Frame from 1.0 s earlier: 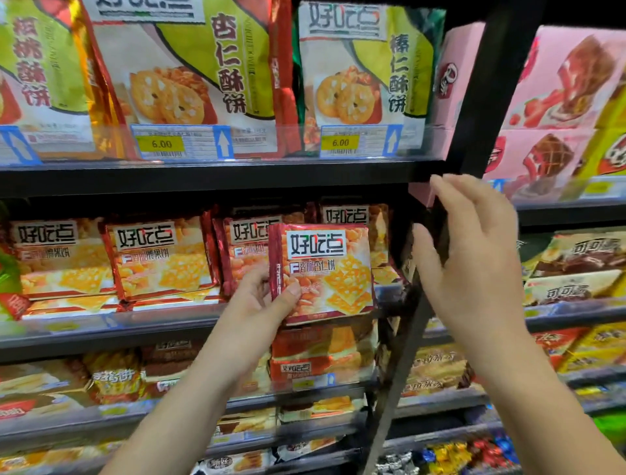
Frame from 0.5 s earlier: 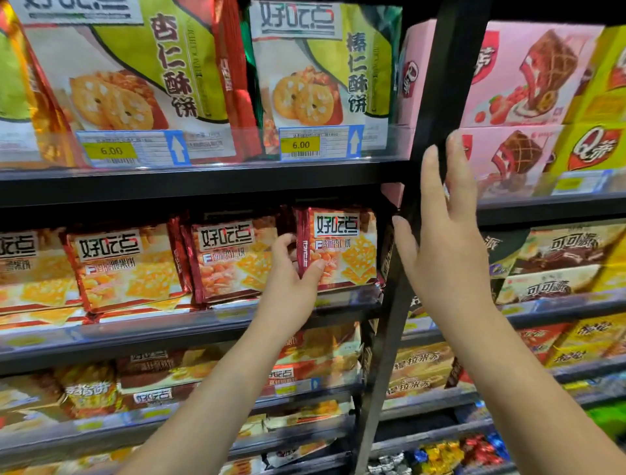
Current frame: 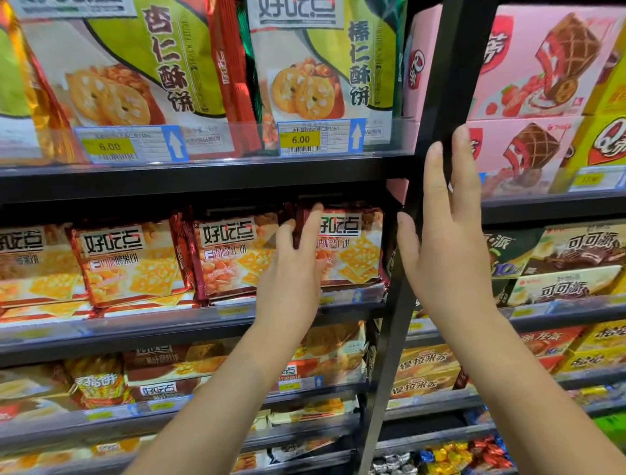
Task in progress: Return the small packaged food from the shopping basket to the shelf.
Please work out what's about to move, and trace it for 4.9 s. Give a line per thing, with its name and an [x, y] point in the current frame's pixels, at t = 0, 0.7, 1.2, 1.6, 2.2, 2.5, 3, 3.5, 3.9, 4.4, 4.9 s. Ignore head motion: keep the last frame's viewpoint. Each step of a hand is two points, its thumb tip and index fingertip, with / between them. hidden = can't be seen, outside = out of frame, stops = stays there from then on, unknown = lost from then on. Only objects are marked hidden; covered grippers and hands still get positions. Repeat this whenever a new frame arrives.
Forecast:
left hand: [321, 264]/[314, 206] [330, 282]/[311, 229] [253, 301]/[229, 255] [219, 290]/[193, 252] [216, 287]/[203, 259] [215, 283]/[187, 248] [322, 297]/[312, 255] [183, 304]/[183, 268] [96, 310]/[79, 271] [98, 307]/[80, 264] [110, 314]/[92, 264]
right hand: [411, 213]/[440, 148] [414, 213]/[441, 150] [355, 255]/[365, 209] [269, 288]/[281, 251] [263, 293]/[278, 254] [296, 290]/[307, 252] [337, 290]/[365, 253] [299, 294]/[313, 253] [139, 297]/[158, 256] [143, 305]/[169, 264] [144, 309]/[169, 264]

